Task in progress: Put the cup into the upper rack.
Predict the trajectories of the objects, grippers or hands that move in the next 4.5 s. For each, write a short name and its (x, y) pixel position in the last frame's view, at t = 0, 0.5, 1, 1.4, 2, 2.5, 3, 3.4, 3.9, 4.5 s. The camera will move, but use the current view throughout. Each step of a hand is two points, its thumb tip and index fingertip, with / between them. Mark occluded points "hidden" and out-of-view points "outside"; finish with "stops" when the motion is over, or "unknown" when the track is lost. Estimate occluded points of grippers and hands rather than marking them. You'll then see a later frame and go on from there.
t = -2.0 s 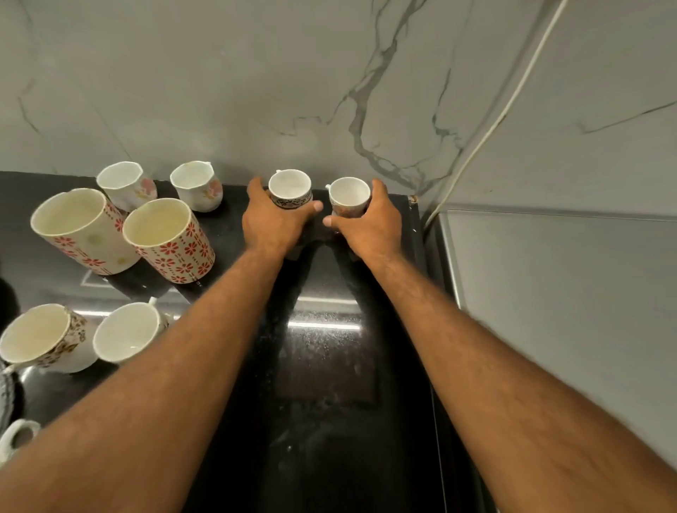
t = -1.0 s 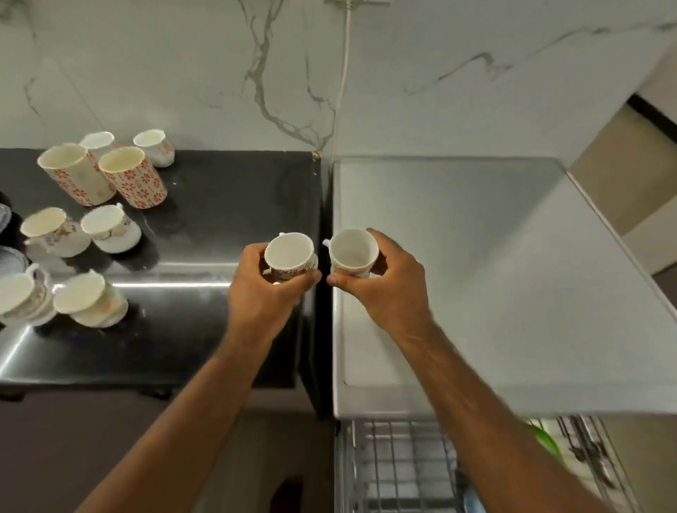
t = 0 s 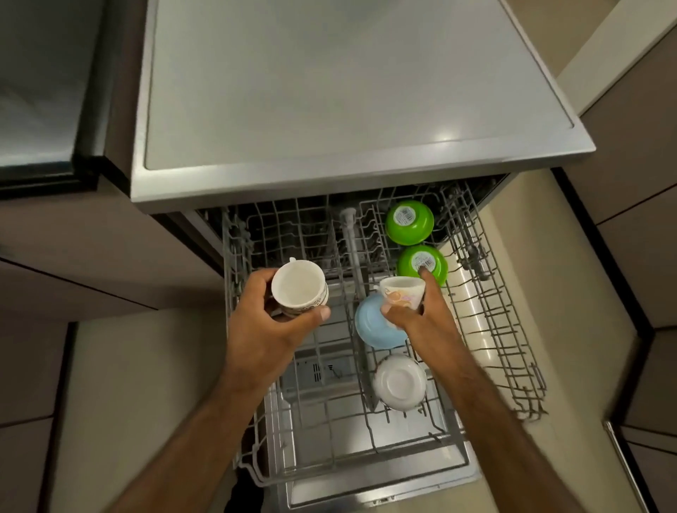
white teacup with dark patterned band: (299, 288) (301, 281) (307, 273) (325, 262) (360, 237) stops
small white cup with orange flower: (402, 296) (369, 267) (363, 273) (369, 275) stops
left hand: (329, 313)/(293, 274) (324, 299)/(292, 268) (329, 290)/(298, 264) (340, 272)/(325, 262) (328, 243)/(312, 246) (315, 246)/(297, 240) (328, 254)/(300, 196) (280, 229)/(244, 160) outside outside
right hand: (384, 309)/(418, 267) (358, 274)/(380, 234) (355, 281)/(372, 240) (349, 277)/(367, 239) (361, 243)/(381, 213) (350, 242)/(363, 214) (344, 244)/(354, 213) (297, 209)/(321, 164) outside outside

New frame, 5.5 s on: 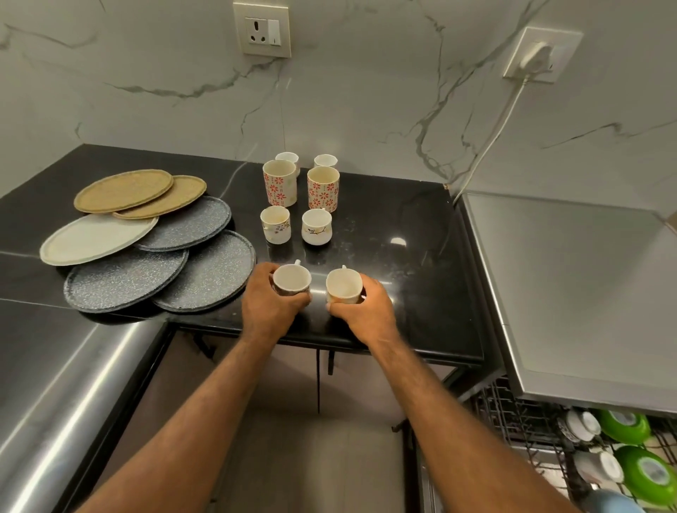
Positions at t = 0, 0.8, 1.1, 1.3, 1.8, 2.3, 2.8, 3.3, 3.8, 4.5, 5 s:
white teacup with brown patterned band: (292, 281) (591, 472) outside outside (581, 509) outside outside outside outside outside hidden
cream cup with yellow-orange pattern: (344, 287) (646, 501) outside outside outside outside outside outside stops
left hand: (314, 296)/(285, 273) outside/(579, 459) outside/(602, 507) outside/(582, 501) outside/(560, 485) outside/(567, 488) outside/(566, 498) outside outside/(548, 484) outside/(557, 468) (646, 489)/(613, 415)
right hand: (328, 308)/(351, 277) outside/(639, 480) outside outside outside outside outside outside outside/(598, 500) outside/(596, 494) (646, 501)/(649, 449)

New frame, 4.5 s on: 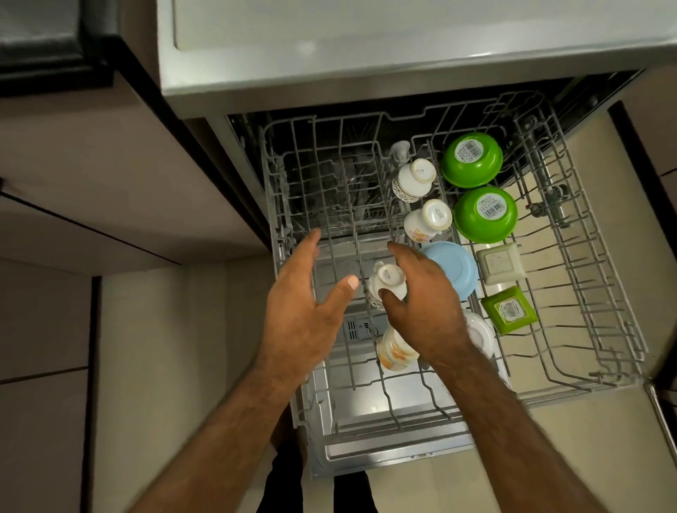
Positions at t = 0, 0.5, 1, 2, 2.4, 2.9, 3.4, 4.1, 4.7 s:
left hand: (355, 276)/(315, 225) (247, 173)/outside unknown
right hand: (383, 294)/(391, 246) (304, 209)/(321, 104) unknown

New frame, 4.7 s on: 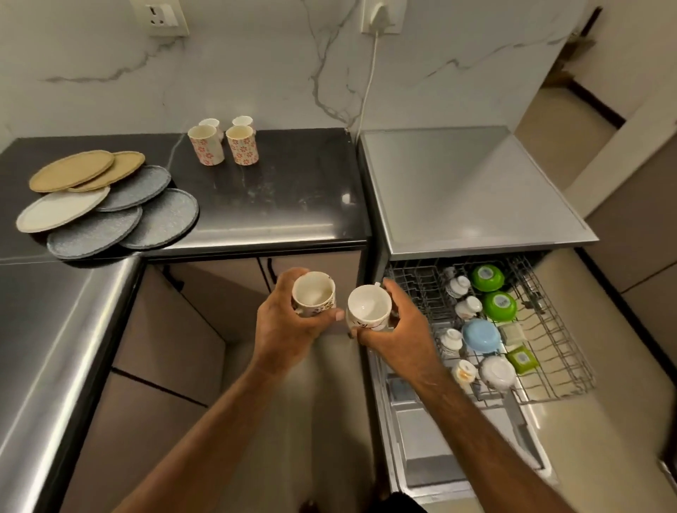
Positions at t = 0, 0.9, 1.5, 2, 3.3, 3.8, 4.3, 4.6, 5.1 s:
cream cup with multicolour floral pattern: (314, 294) (425, 295) (432, 289) (426, 296) (425, 303) (424, 299) (434, 290) (436, 283) (434, 281)
white cup with black sprig pattern: (369, 308) (467, 335) (444, 308) (447, 312) (440, 310) stops
left hand: (350, 314)/(318, 275) (451, 306)/(424, 280) (453, 298)/(432, 276) (445, 305)/(428, 285) (445, 310)/(424, 291) (440, 300)/(421, 289) (437, 290)/(423, 283) (443, 296)/(420, 283) (446, 301)/(426, 286)
right hand: (356, 332)/(384, 281) (462, 340)/(475, 322) (438, 316)/(443, 290) (442, 324)/(447, 295) (434, 319)/(438, 293) (439, 319)/(440, 290) (437, 297)/(450, 283) (433, 289)/(442, 269) (431, 284)/(443, 268)

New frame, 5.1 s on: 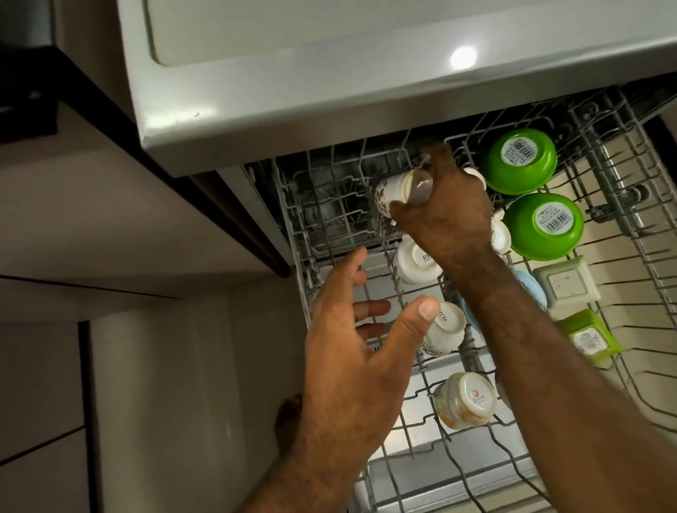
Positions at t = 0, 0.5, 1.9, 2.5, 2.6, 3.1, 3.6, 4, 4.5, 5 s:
cream cup with multicolour floral pattern: (403, 193) (398, 197) hidden (402, 216) stops
left hand: (440, 307)/(370, 238) (435, 332)/(375, 254) unknown
right hand: (395, 205)/(425, 156) (388, 214)/(410, 159) unknown

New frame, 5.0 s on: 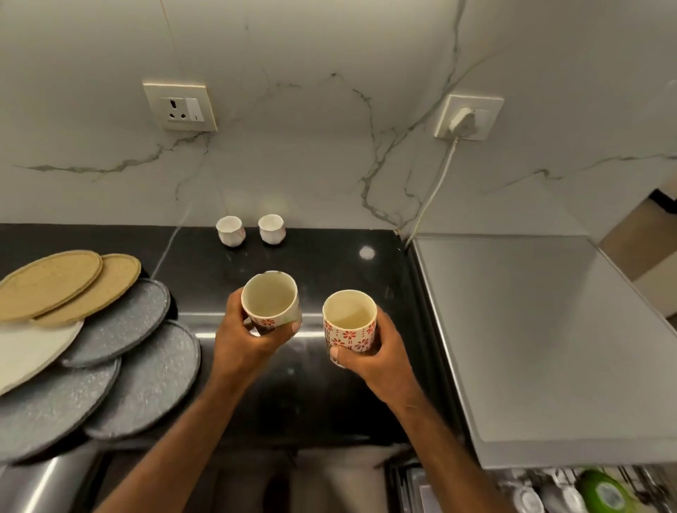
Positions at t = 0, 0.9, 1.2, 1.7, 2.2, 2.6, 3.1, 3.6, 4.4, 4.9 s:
large mug with red flowers and green dots: (272, 303) outside outside outside outside outside outside outside outside outside
large mug with dense red flower pattern: (350, 325) outside outside outside outside outside outside outside hidden hidden
left hand: (305, 328)/(264, 286) outside outside outside outside outside outside outside outside outside/(373, 483)
right hand: (331, 353)/(356, 307) outside outside outside outside outside outside outside outside outside

